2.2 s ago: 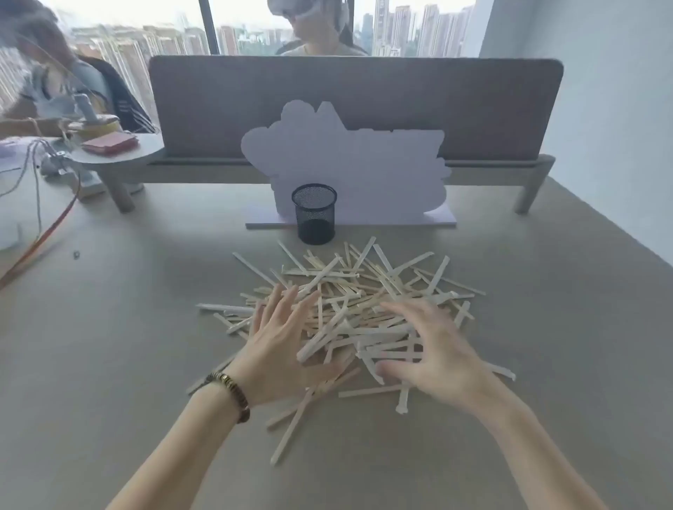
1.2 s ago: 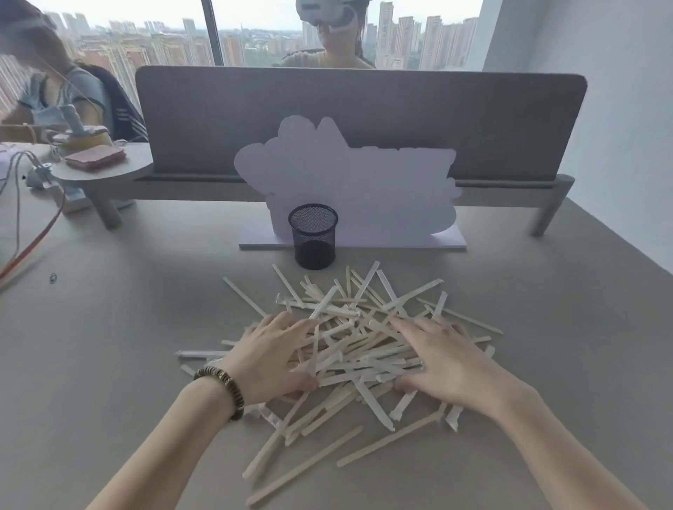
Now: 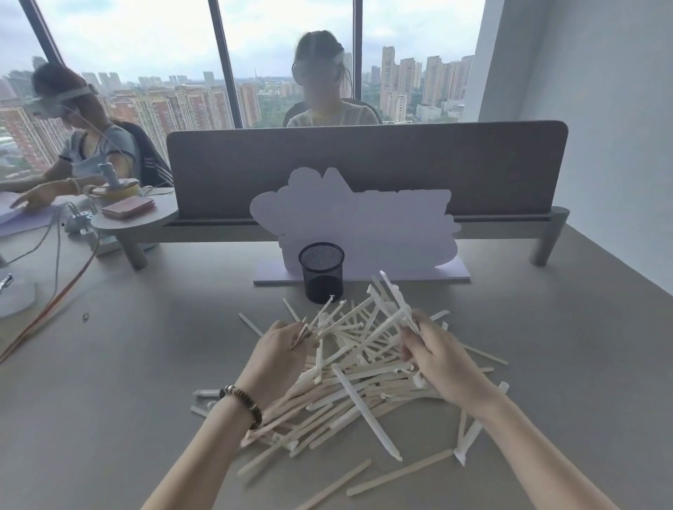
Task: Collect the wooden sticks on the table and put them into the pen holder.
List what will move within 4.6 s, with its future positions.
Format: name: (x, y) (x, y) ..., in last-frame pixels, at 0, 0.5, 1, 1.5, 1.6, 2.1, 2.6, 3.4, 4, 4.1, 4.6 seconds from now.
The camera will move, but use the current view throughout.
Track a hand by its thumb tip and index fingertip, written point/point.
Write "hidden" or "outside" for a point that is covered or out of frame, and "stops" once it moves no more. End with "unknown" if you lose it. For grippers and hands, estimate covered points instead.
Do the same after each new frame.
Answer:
bundle of wooden and wrapped sticks: (303, 336) (296, 334) (287, 323) (295, 342) (300, 342) (277, 337) (259, 336) (268, 349) (257, 330) (257, 320) (275, 248)
bundle of mostly paper-wrapped sticks: (402, 319) (426, 309) (425, 315) (428, 314) (428, 314) (427, 317) (417, 316) (398, 339) (397, 320) (397, 307) (374, 233)
left hand: (308, 335)/(308, 349) (304, 339)/(288, 355) (295, 336)/(295, 313) (315, 345)/(308, 349) (312, 348)/(308, 349) (298, 322)/(291, 362) (283, 312)/(284, 354) (291, 310)/(269, 342) (281, 291)/(250, 319) (265, 296)/(264, 297) (275, 228)/(271, 227)
right hand: (402, 327)/(398, 339) (422, 290)/(416, 328) (451, 284)/(407, 305) (402, 293)/(409, 314) (401, 298)/(410, 316) (407, 290)/(408, 336) (408, 288)/(392, 333) (364, 314)/(385, 331) (384, 276)/(392, 311) (390, 272)/(382, 286) (371, 206)/(364, 223)

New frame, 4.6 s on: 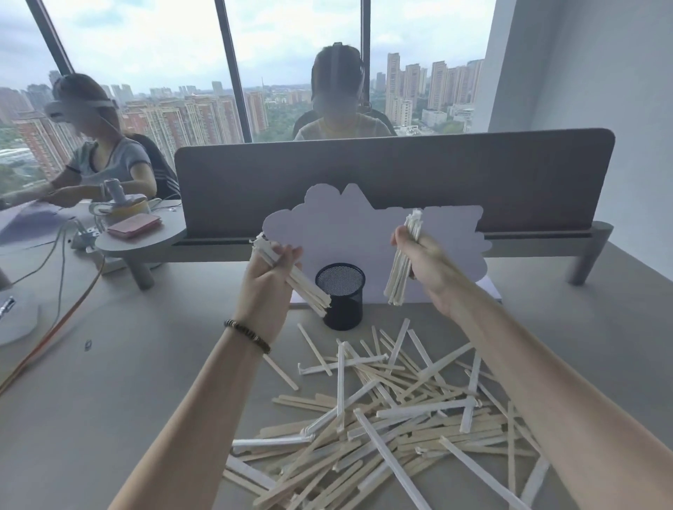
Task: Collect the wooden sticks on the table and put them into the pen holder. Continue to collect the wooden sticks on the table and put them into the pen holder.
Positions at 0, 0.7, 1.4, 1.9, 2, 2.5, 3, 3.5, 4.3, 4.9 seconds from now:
bundle of wooden and wrapped sticks: (292, 277) (311, 264) (327, 282) (333, 277) stops
bundle of mostly paper-wrapped sticks: (404, 258) (363, 260) (354, 278) stops
thick bundle of wooden and wrapped sticks: hidden hidden hidden hidden hidden hidden (312, 465) (320, 434) (329, 405) (333, 374)
bundle of wooden and wrapped sticks: hidden hidden hidden hidden hidden hidden (444, 417) (449, 408) (444, 401) (428, 368)
left hand: (293, 253)/(288, 253) (314, 243)/(310, 243) (323, 275)/(323, 263) (322, 270)/(320, 269) (320, 269)/(323, 266) (309, 293)/(314, 285) (340, 501)/(337, 380) (357, 475)/(349, 400) (344, 403)/(338, 404) (353, 379)/(337, 334)
right hand: (399, 227)/(391, 246) (361, 239)/(363, 254) (352, 273)/(358, 266) (357, 266)/(358, 268) (357, 266)/(356, 266) (387, 292)/(382, 292) (461, 500)/(425, 382) (447, 453)/(416, 373) (457, 411)/(450, 408) (435, 374)/(440, 383)

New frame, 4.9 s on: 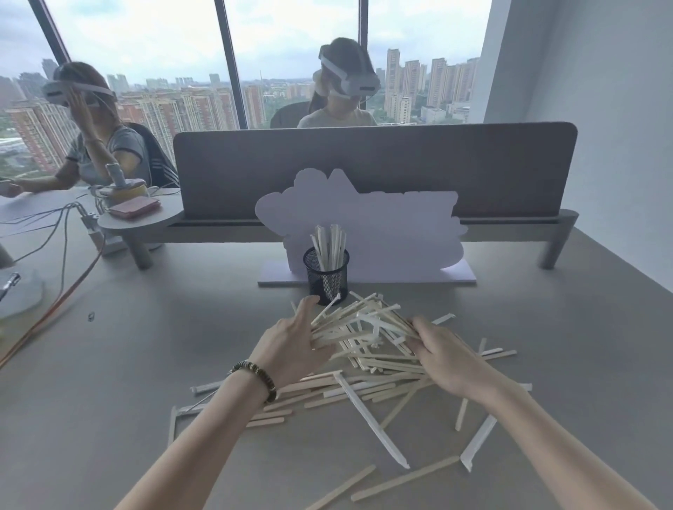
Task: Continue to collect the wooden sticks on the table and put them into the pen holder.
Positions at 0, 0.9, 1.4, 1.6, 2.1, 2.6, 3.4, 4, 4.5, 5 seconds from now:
thick bundle of wooden and wrapped sticks: (316, 336) (279, 298) (289, 319) (291, 320) (292, 304) (310, 336) (304, 327) (308, 333) (313, 334) (305, 329)
bundle of wooden and wrapped sticks: (400, 331) (443, 297) (423, 329) (422, 330) (433, 326) (432, 330) (429, 332) stops
left hand: (333, 341)/(320, 302) (300, 283)/(298, 323) (318, 308)/(307, 321) (325, 309)/(310, 327) (317, 287)/(308, 306) (339, 317)/(323, 313) (322, 288)/(311, 290) (332, 306)/(322, 303) (337, 317)/(332, 329) (337, 313)/(323, 328)
right hand: (405, 336)/(410, 344) (425, 282)/(431, 320) (396, 306)/(405, 329) (398, 307)/(409, 335) (409, 298)/(425, 332) (409, 305)/(419, 339) (405, 305)/(420, 339) (408, 306)/(423, 343) (402, 312)/(423, 346) (404, 313)/(422, 349)

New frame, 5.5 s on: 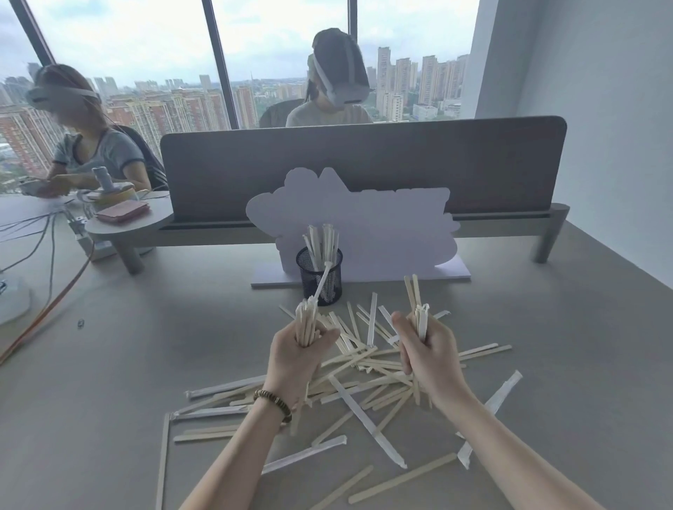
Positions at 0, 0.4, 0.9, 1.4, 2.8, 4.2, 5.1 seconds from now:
thick bundle of wooden and wrapped sticks: (305, 336) (317, 326) (308, 323) (302, 324) (283, 319) (249, 252) (297, 248)
bundle of wooden and wrapped sticks: (420, 333) (420, 327) (418, 327) (421, 328) (419, 329) (346, 225) (334, 255)
left hand: (337, 331)/(323, 338) (345, 327)/(323, 324) (334, 318)/(329, 326) (321, 329)/(326, 328) (312, 298)/(303, 329) (245, 206)/(248, 228) (293, 215)/(299, 229)
right hand: (397, 314)/(416, 351) (396, 311)/(415, 342) (395, 307)/(417, 337) (399, 309)/(414, 340) (401, 303)/(403, 347) (348, 198)/(338, 208) (352, 227)/(348, 227)

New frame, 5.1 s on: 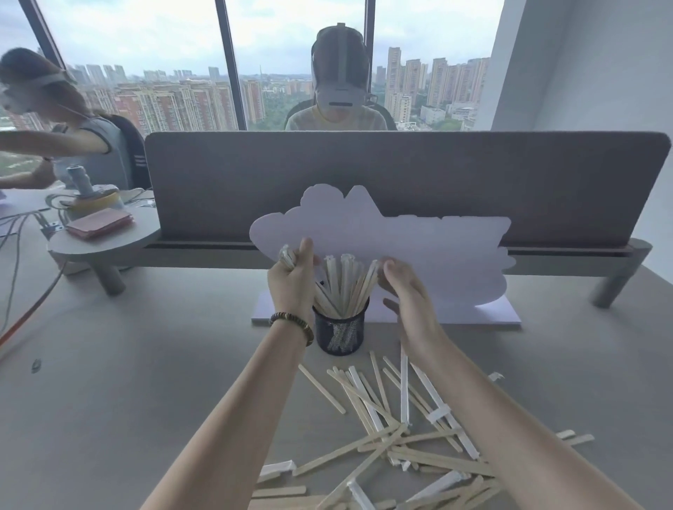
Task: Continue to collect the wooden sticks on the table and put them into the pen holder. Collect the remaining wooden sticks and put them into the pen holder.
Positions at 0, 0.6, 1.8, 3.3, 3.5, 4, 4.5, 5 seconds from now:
thick bundle of wooden and wrapped sticks: (312, 287) (321, 297) (321, 297) (321, 297) (321, 297) hidden hidden hidden
bundle of mostly bare wooden sticks: hidden outside outside (302, 483) (296, 460) (304, 397) (315, 436) (327, 438)
small bundle of wrapped and wooden sticks: hidden (454, 482) outside (446, 500) (440, 495) (445, 488) (537, 425) (515, 492)
left hand: (309, 244)/(316, 261) (338, 300)/(292, 292) outside (296, 500)/(291, 509) (289, 479)/(281, 500) (339, 411)/(302, 465) (347, 402)/(326, 458) (371, 422)/(347, 445)
right hand: (385, 264)/(377, 261) (444, 325)/(426, 328) outside (471, 506)/(465, 505) (466, 497)/(447, 486) (440, 493)/(462, 508) (497, 406)/(546, 467) (483, 417)/(495, 467)

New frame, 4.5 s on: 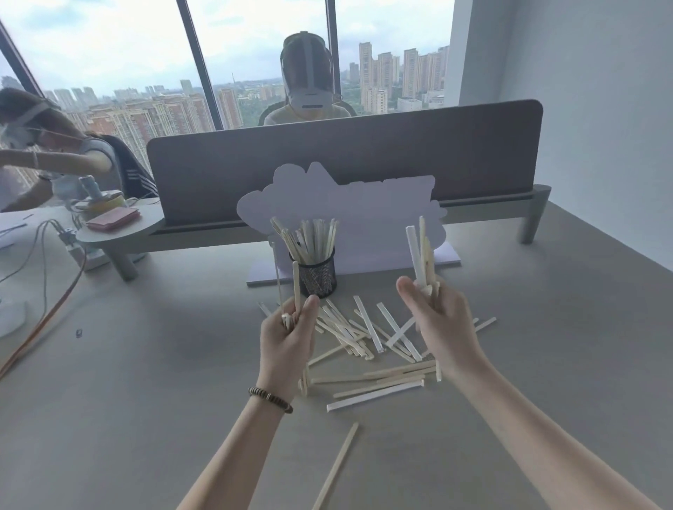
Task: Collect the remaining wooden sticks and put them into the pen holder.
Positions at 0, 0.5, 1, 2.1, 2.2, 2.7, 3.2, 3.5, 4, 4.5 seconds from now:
bundle of mostly bare wooden sticks: (296, 328) (307, 337) (308, 339) (298, 354) (296, 353) (247, 321) (245, 262) (252, 245) (285, 240) (300, 247)
small bundle of wrapped and wooden sticks: (428, 289) (422, 337) (423, 345) (422, 344) (421, 329) (369, 239) (335, 229) (329, 243) (327, 246) (328, 249)
left hand: (312, 298)/(301, 330) (332, 314)/(318, 333) (333, 314)/(322, 343) (306, 337)/(302, 343) (301, 335)/(298, 342) (246, 296)/(242, 311) (239, 244)/(240, 250) (247, 231)/(248, 236) (281, 225)/(276, 238) (299, 245)/(291, 245)
right hand: (401, 280)/(430, 309) (398, 293)/(407, 321) (399, 292)/(419, 327) (407, 319)/(421, 338) (408, 309)/(416, 321) (358, 214)/(365, 222) (331, 209)/(335, 219) (319, 227)/(330, 235) (325, 226)/(326, 212) (355, 217)/(355, 207)

